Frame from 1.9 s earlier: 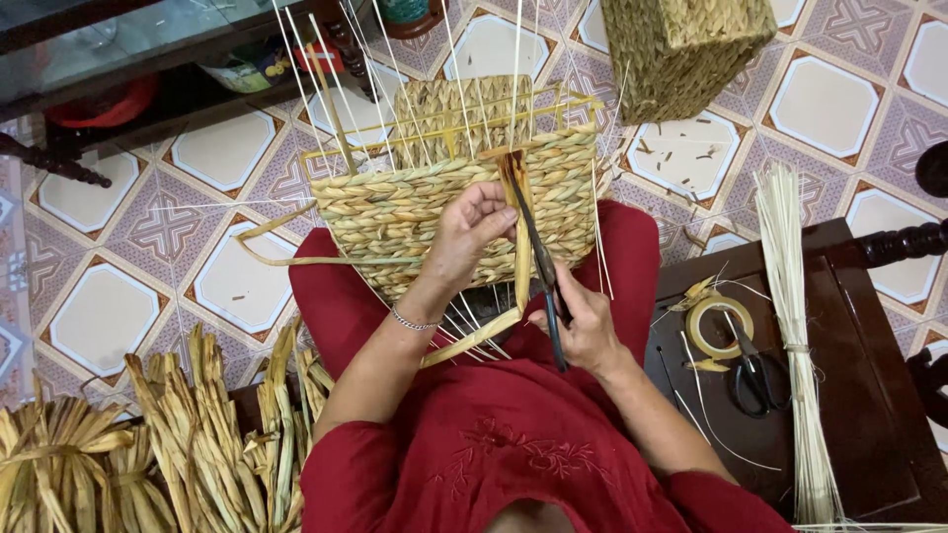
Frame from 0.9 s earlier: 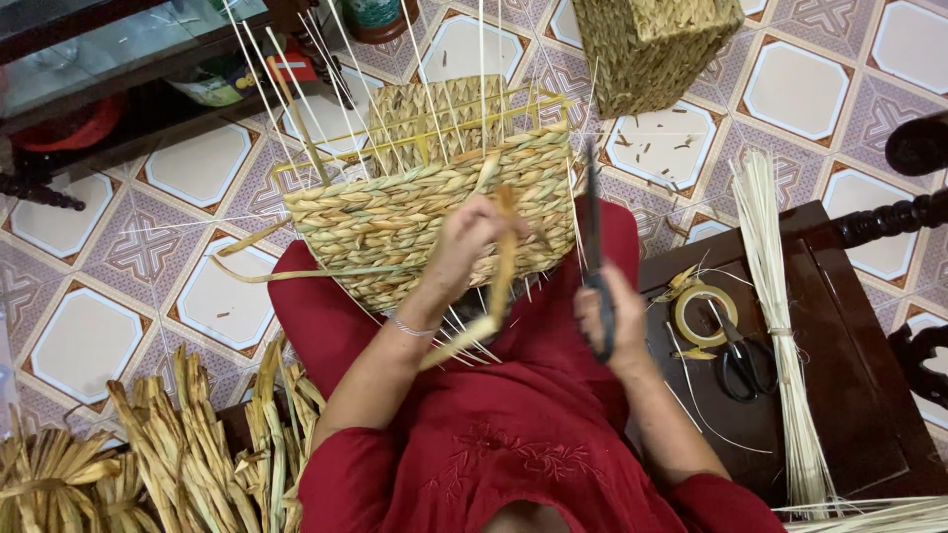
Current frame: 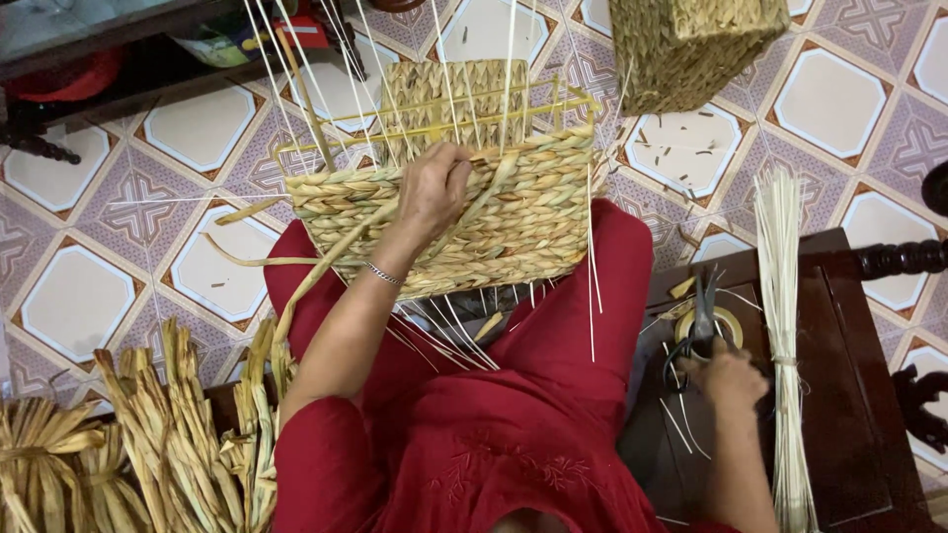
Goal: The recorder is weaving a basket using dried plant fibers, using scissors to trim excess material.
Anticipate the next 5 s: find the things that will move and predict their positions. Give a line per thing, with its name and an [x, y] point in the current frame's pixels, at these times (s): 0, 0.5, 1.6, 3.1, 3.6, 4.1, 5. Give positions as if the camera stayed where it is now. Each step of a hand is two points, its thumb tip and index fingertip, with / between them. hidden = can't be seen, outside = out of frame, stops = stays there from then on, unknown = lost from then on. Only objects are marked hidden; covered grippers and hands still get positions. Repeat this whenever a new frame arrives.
long dried fiber strand: [333, 255] [335, 245] [329, 235] [341, 240] [328, 255] [301, 256] [324, 181]
left hand: [465, 164]/[466, 164] [463, 158]/[460, 163] [472, 178]/[473, 165] [425, 175]/[456, 173] [405, 197]/[399, 200] [373, 224]/[362, 205] [444, 144]/[445, 146]
right hand: [680, 365]/[720, 347] [518, 161]/[518, 136] [496, 140]/[504, 137] [480, 144]/[477, 146] [472, 152]/[482, 166] [469, 139]/[471, 135] [473, 157]/[470, 164]

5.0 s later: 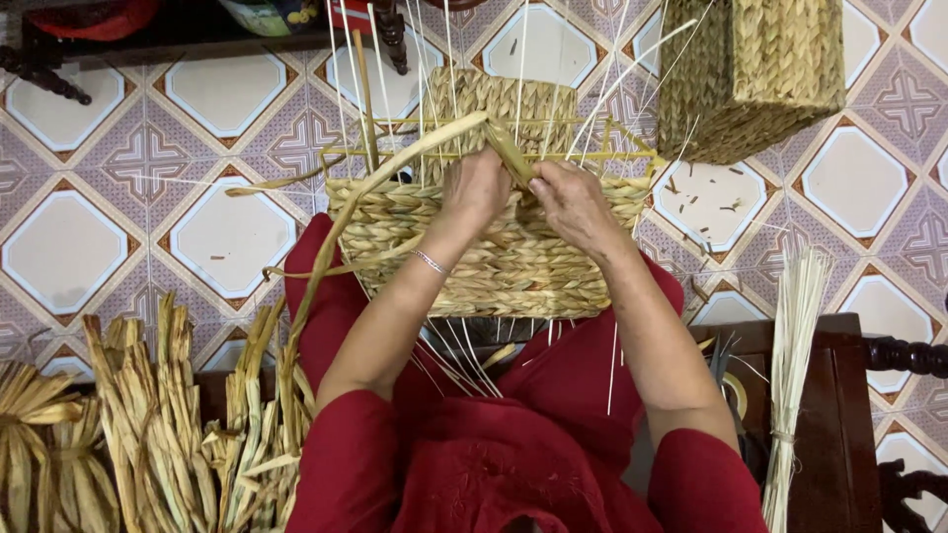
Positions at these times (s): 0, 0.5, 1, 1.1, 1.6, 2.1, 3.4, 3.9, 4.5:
long dried fiber strand: [370, 181] [360, 231] [332, 229] [340, 255] [338, 249] [347, 308] [362, 302] [370, 301] [310, 262]
left hand: [500, 163]/[499, 165] [500, 214]/[517, 216] [425, 203]/[431, 202] [423, 222]/[430, 211] [428, 218]/[429, 204] [462, 232]/[460, 242] [497, 219]/[490, 192] [489, 208]/[485, 199] [416, 211]/[412, 215]
right hand: [532, 187]/[527, 192] [514, 184]/[510, 178] [511, 185]/[520, 190] [511, 181]/[520, 186] [512, 184]/[499, 177] [500, 182]/[495, 184] stops

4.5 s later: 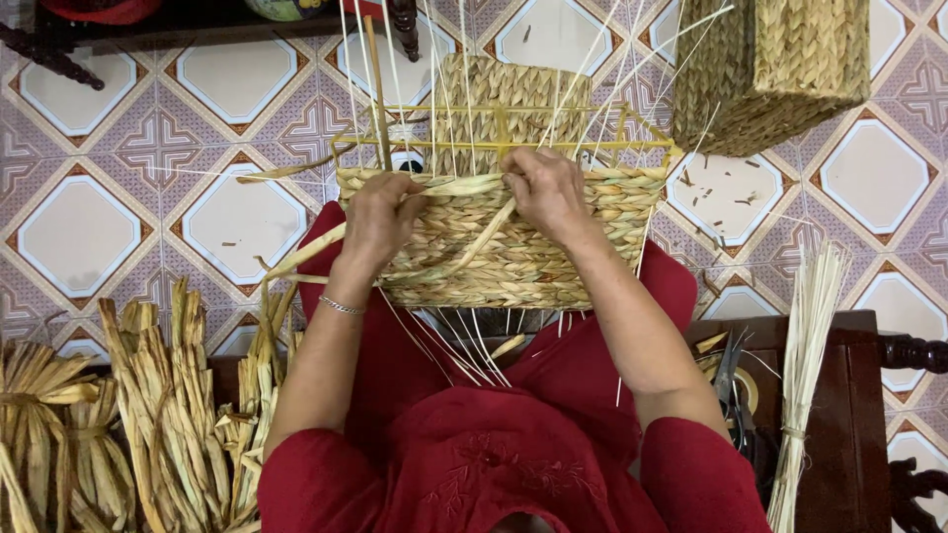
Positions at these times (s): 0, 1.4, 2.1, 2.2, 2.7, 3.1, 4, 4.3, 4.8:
partly woven basket on yellow frame: [499, 232] [500, 230] [501, 224] [502, 229] [501, 226] [504, 231] [511, 233] [509, 238] [524, 231]
long dried fiber strand: [318, 244] [355, 218] [357, 214] [357, 221] [362, 218] [371, 229] [372, 238] [368, 242] [445, 205]
left hand: [424, 195]/[420, 199] [490, 163]/[502, 153] [495, 165]/[497, 148] [495, 166]/[498, 155] [491, 165]/[491, 163] [482, 173]/[482, 160] [457, 180]/[461, 186] [491, 194]/[475, 184] [424, 162]/[428, 171]
right hand: [505, 171]/[506, 174] [539, 197]/[525, 161] [547, 131]/[563, 120] [549, 130]/[570, 103] [536, 149]/[542, 156] [523, 165]/[520, 169] [658, 178]/[659, 179] [657, 175]/[661, 176] [671, 170]/[659, 174]

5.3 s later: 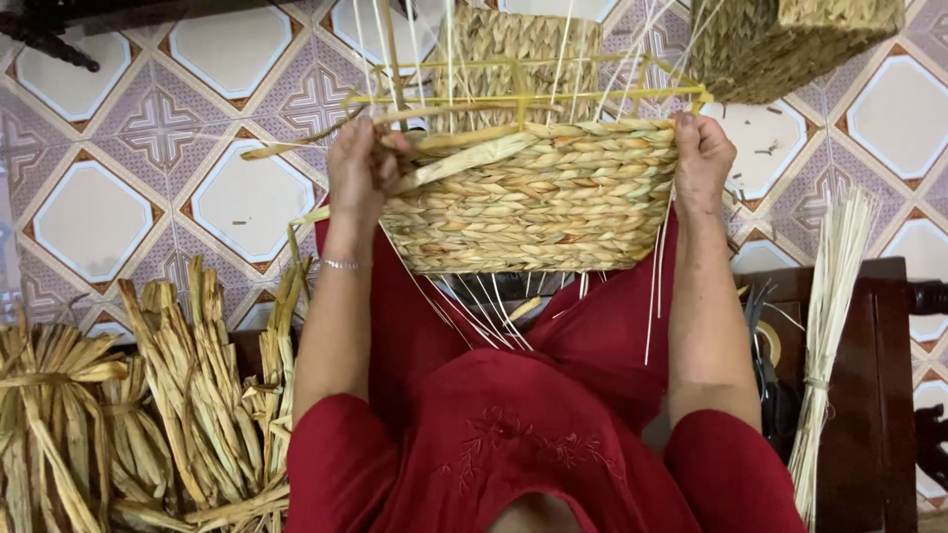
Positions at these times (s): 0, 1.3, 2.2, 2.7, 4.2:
long dried fiber strand: [437, 169] [357, 95] [399, 142] [428, 151] [375, 194]
left hand: [382, 126]/[391, 139] [460, 174]/[460, 160] [466, 164]/[490, 164] [421, 168]/[408, 166] [450, 177]/[462, 172]
right hand: [684, 117]/[671, 122] [506, 137]/[503, 129] [499, 124]/[501, 126] [496, 117]/[502, 124] [472, 128]/[474, 134]

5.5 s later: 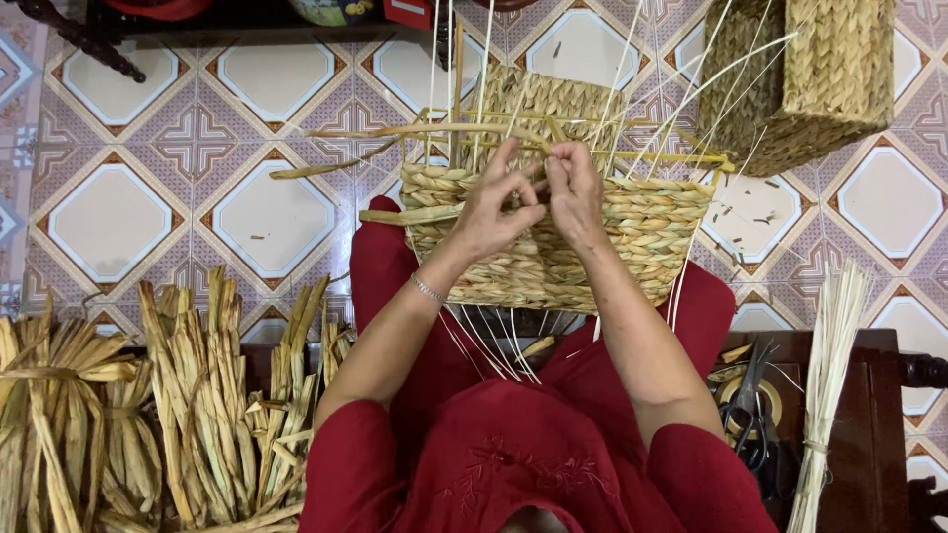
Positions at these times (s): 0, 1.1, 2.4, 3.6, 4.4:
long dried fiber strand: [418, 216] [416, 219] [449, 192] [457, 172] [446, 181]
left hand: [536, 209]/[527, 206] [513, 244]/[510, 224] [437, 204]/[438, 191] [446, 189]/[447, 155] [444, 220]/[441, 199]
right hand: [553, 157]/[547, 159] [507, 173]/[504, 169] [512, 175]/[506, 167] [510, 176]/[502, 178] [500, 161]/[494, 158]

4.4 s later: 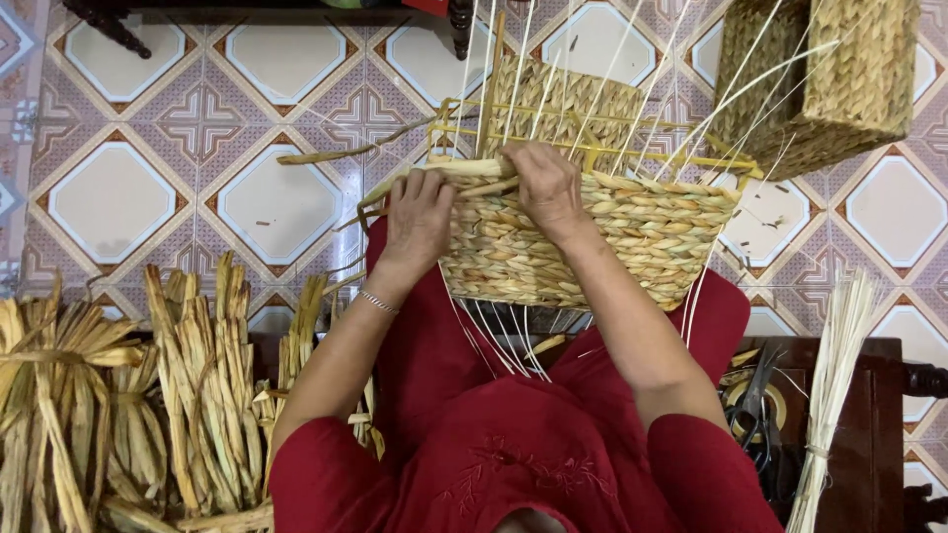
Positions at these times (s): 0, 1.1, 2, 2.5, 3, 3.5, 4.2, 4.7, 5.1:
long dried fiber strand: [456, 170] [399, 223] [454, 199] [393, 138] [424, 153] [444, 155] [449, 170] [434, 169] [434, 179]
left hand: [450, 210]/[450, 189] [480, 192]/[493, 200] [441, 212]/[432, 199] [478, 188]/[481, 168] [443, 124]/[458, 133] [449, 180]/[433, 133] [452, 224]/[444, 205] [415, 188]/[423, 182] [443, 195]/[444, 188]
right hand: [513, 153]/[507, 150] [500, 159]/[498, 158] [507, 145]/[505, 139] [503, 165]/[498, 161] [507, 168]/[493, 159] [487, 176]/[482, 171] [489, 169]/[496, 170] [474, 179]/[470, 161] [479, 169]/[475, 157]

